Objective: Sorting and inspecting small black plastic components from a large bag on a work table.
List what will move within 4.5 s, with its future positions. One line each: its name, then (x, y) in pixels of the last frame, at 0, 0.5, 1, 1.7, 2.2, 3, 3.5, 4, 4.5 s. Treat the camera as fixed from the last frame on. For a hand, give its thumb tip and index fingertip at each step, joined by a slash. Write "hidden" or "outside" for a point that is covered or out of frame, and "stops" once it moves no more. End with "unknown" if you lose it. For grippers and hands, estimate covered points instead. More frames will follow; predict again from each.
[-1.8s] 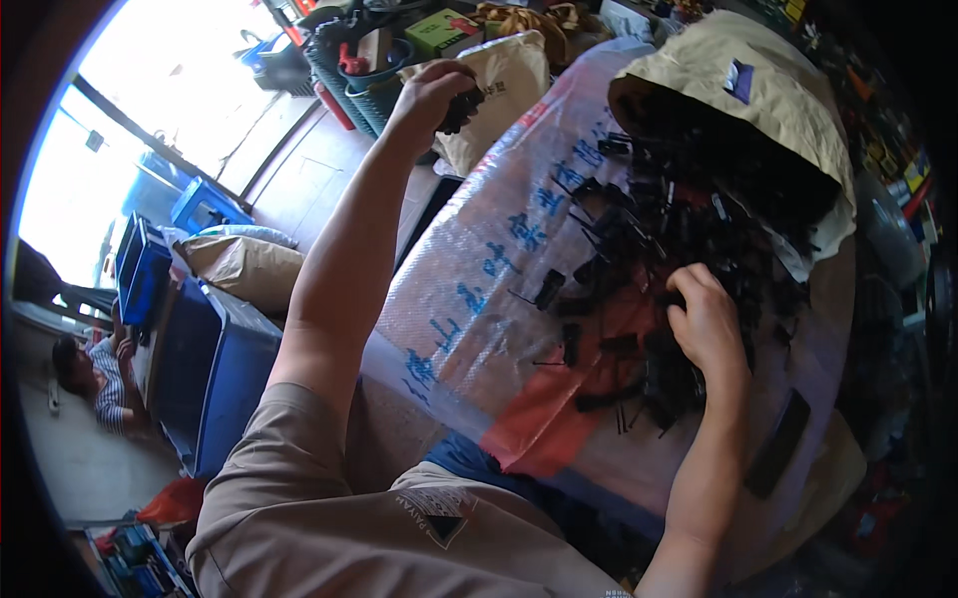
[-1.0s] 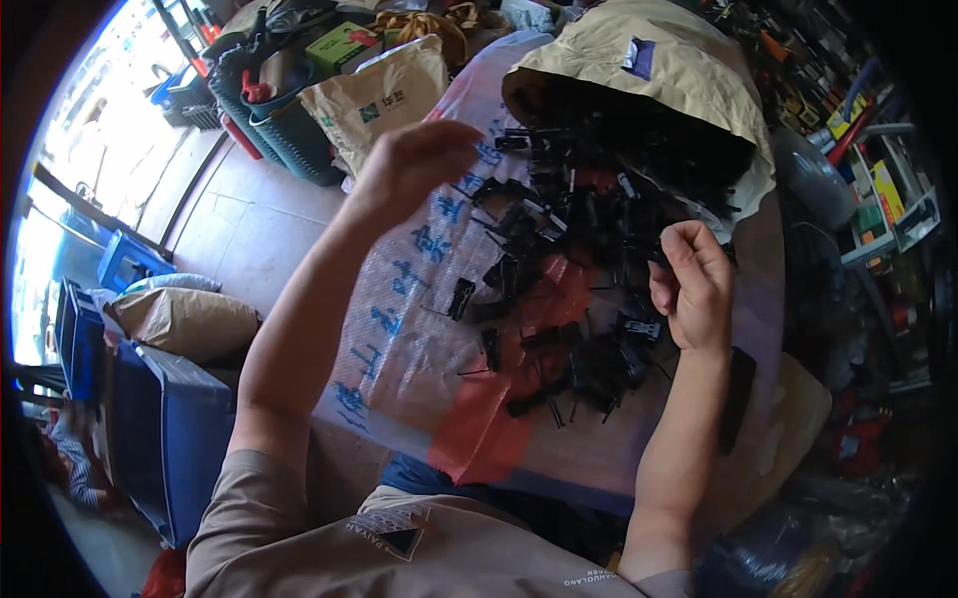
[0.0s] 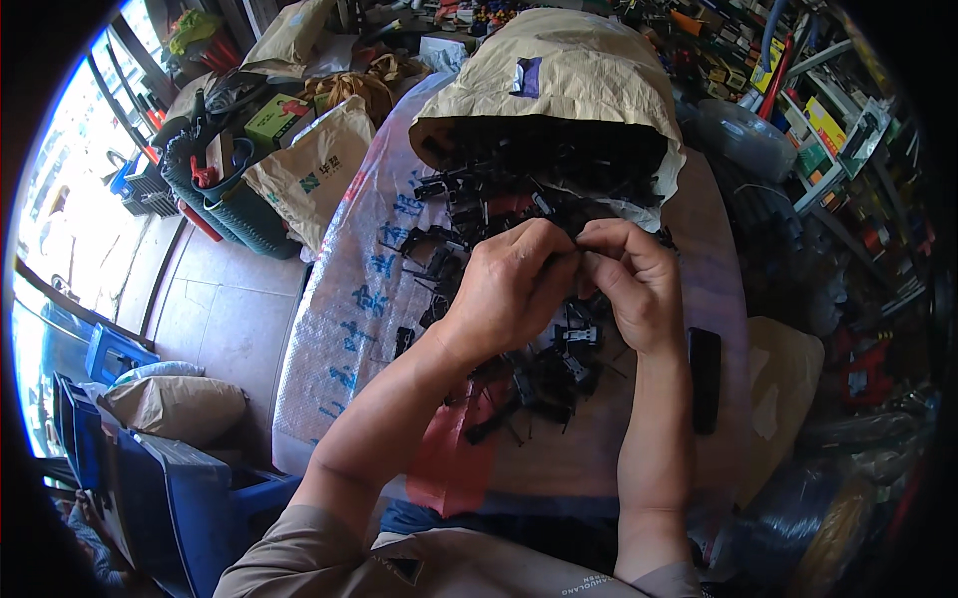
small black plastic part: (578, 248) (581, 252) (568, 252) (462, 231) hidden hidden hidden hidden hidden
small black plastic part: hidden hidden hidden (527, 303) (574, 240) (574, 251) (584, 251) (552, 259) hidden
left hand: (569, 260)/(563, 257) (572, 270)/(572, 253) (562, 271)/(561, 237) (467, 192)/(477, 194) (572, 269)/(565, 244) (563, 262)/(568, 241) (570, 272)/(576, 242) (548, 278)/(545, 247) (447, 182)/(461, 185)
right hand: (590, 257)/(582, 240) (597, 258)/(593, 244) (579, 267)/(572, 267) (521, 308)/(519, 292) (600, 241)/(590, 219) (583, 258)/(581, 241) (592, 262)/(588, 259) (562, 275)/(555, 267) (530, 300)/(533, 280)

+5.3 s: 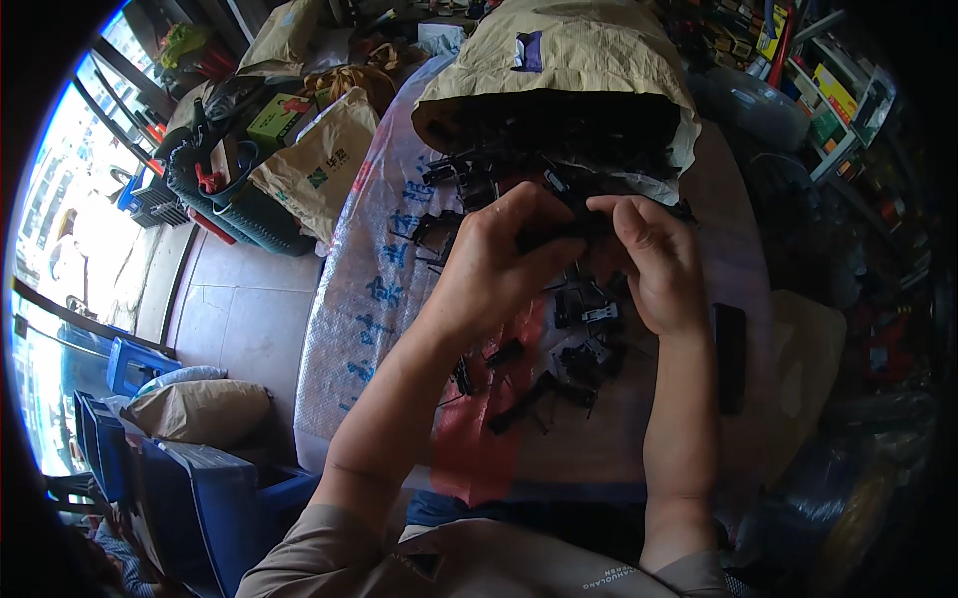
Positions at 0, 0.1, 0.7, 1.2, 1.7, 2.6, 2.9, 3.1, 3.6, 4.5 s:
small black plastic part: hidden hidden hidden hidden hidden (512, 286) (590, 224) (591, 221) (596, 224) (589, 230)
left hand: (574, 251)/(564, 224) (578, 251)/(572, 220) (580, 237)/(577, 226) (569, 225)/(570, 227) (583, 260)/(579, 227) (428, 157)/(443, 150) (560, 239)/(552, 208) (580, 248)/(568, 215) (591, 251)/(579, 223) (576, 230)/(573, 235)
right hand: (619, 205)/(596, 210) (608, 217)/(594, 203) (600, 226)/(592, 212) (602, 238)/(596, 225) (594, 250)/(587, 247) (527, 295)/(517, 280) (617, 208)/(605, 204) (619, 206)/(600, 204) (617, 215)/(597, 200) (609, 244)/(595, 221)

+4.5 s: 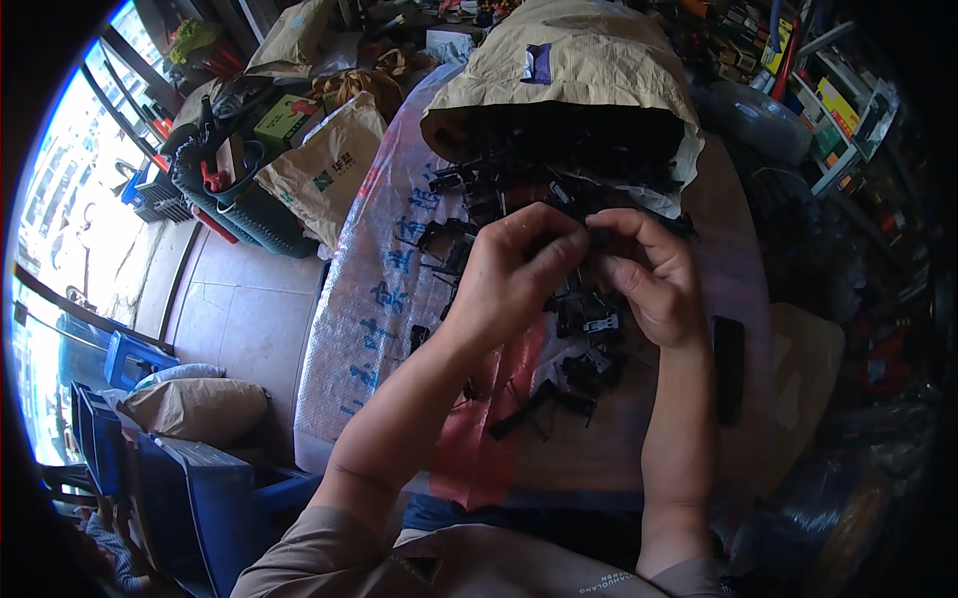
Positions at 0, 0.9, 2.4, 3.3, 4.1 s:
small black plastic part: hidden hidden (550, 320) (590, 296) (580, 307)
left hand: (580, 240)/(577, 244) (586, 276)/(597, 238) (313, 207)/(311, 197) (582, 316)/(572, 289) (569, 318)/(572, 310)
right hand: (612, 253)/(599, 231) (599, 262)/(599, 271) (562, 320)/(557, 298) (619, 296)/(607, 286) (589, 319)/(583, 304)

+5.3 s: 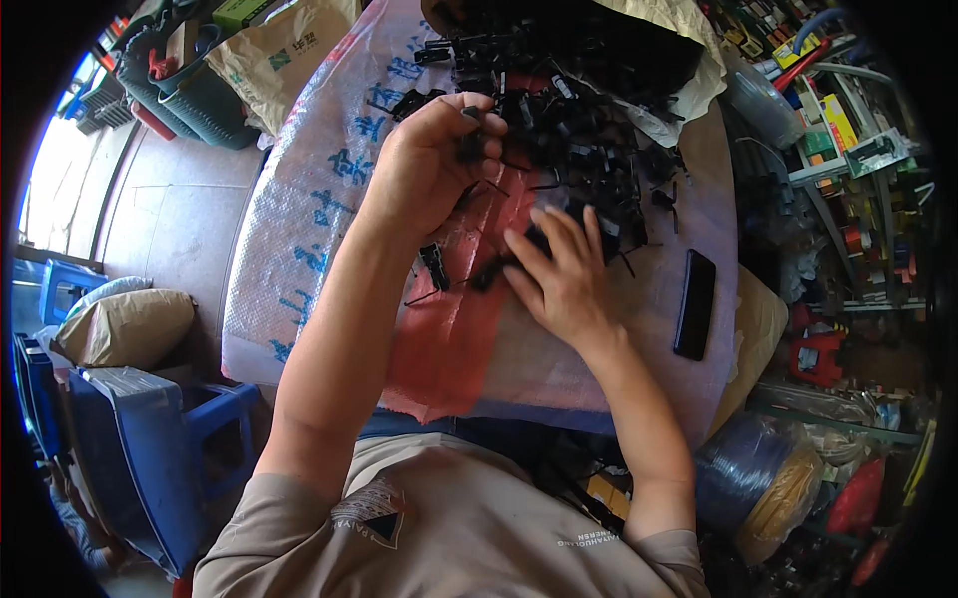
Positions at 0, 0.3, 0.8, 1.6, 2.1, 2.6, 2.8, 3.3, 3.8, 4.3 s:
small black plastic part: (472, 145) (438, 141) (471, 177) hidden hidden hidden hidden hidden hidden hidden
small black plastic part: hidden (605, 155) (617, 180) (569, 189) (565, 187) (570, 195) (568, 187) (548, 210) hidden hidden
small black plastic part: hidden hidden hidden hidden hidden hidden hidden hidden (551, 216) (581, 196)
left hand: (461, 114)/(489, 101) (445, 100)/(456, 100) (499, 129)/(512, 131) (554, 195)/(547, 174) (552, 195)/(549, 188) (561, 208)/(561, 194) (553, 184)/(561, 174) (560, 229)/(556, 199) (473, 119)/(486, 124) (571, 222)/(548, 171)
right hand: (508, 273)/(513, 235) (603, 173)/(613, 141) (607, 181)/(612, 156) (589, 178)/(563, 182) (574, 200)/(569, 182) (576, 204)/(574, 188) (581, 200)/(577, 183) (565, 219)/(561, 216) (555, 221)/(556, 204) (614, 188)/(599, 178)

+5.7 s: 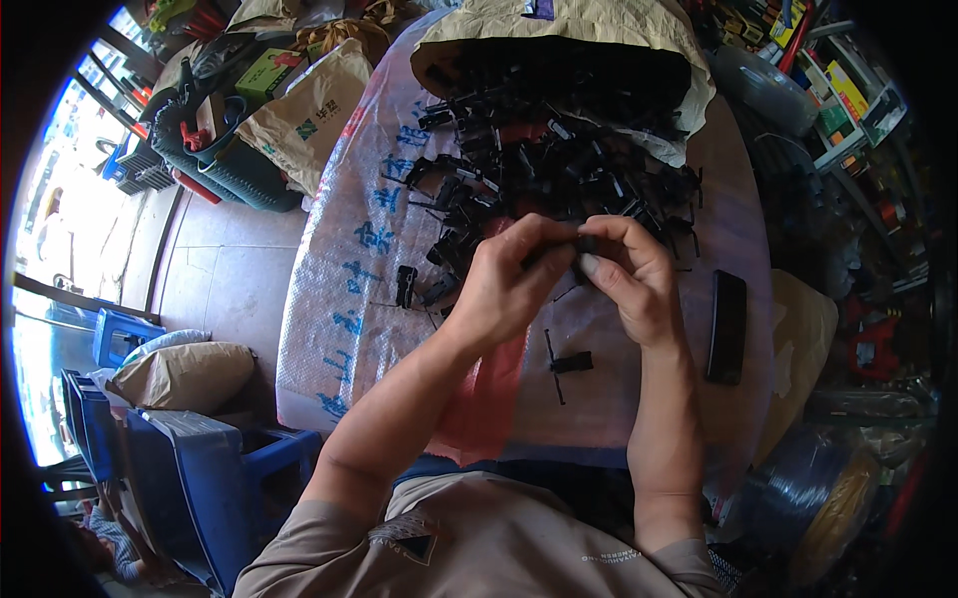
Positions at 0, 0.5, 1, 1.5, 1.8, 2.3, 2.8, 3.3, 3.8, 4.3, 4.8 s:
black plastic part with T-shaped stem: (570, 363) (570, 363) (572, 362) (580, 233) (574, 235) (576, 233) (574, 240) (576, 240) (586, 251) (570, 264) hidden
left hand: (568, 252)/(569, 239) (571, 281)/(571, 246) (470, 178)/(497, 178) (540, 222)/(537, 190) (572, 261)/(557, 219) (563, 247)/(561, 232) (562, 248)/(561, 236) (570, 249)/(561, 246) (570, 250)/(576, 248) (568, 285)/(570, 247) (469, 177)/(483, 185)
right hand: (590, 258)/(588, 242) (588, 270)/(585, 266) (581, 373)/(578, 346) (593, 219)/(589, 205) (589, 232)/(579, 216) (582, 242)/(579, 228) (585, 248)/(577, 233) (593, 252)/(583, 234) (591, 258)/(595, 264) (581, 275)/(581, 278) (581, 247)/(585, 211)

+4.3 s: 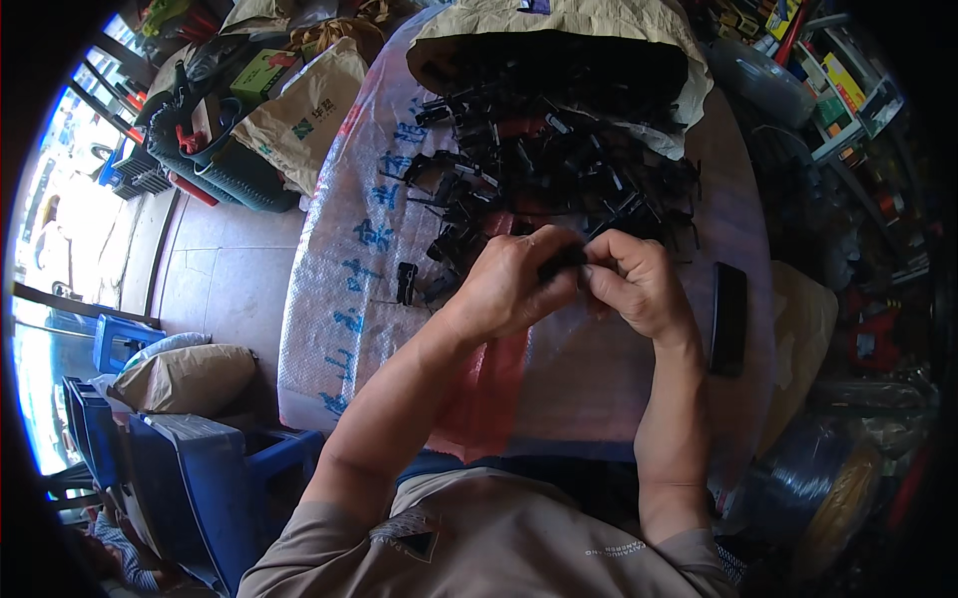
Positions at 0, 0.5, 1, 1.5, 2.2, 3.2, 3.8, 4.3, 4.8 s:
small black plastic part: hidden hidden hidden hidden hidden (594, 248) (560, 238) (581, 240) (575, 236)
handful of black plastic parts: hidden (475, 231) (527, 243) hidden hidden (498, 238) (520, 236) (530, 299) (536, 250)
left hand: (569, 279)/(570, 242) (467, 173)/(481, 181) (579, 251)/(566, 188) (566, 248)/(561, 230) (569, 245)/(563, 241) (492, 181)/(521, 175) (549, 234)/(549, 203) (564, 247)/(574, 269) (571, 252)/(568, 232)
right hand: (581, 269)/(581, 272) (581, 241)/(584, 205) (621, 204)/(597, 213) (600, 225)/(587, 214) (592, 239)/(586, 228) (614, 261)/(617, 253) (581, 255)/(568, 230) (600, 243)/(591, 222) (586, 238)/(583, 231)

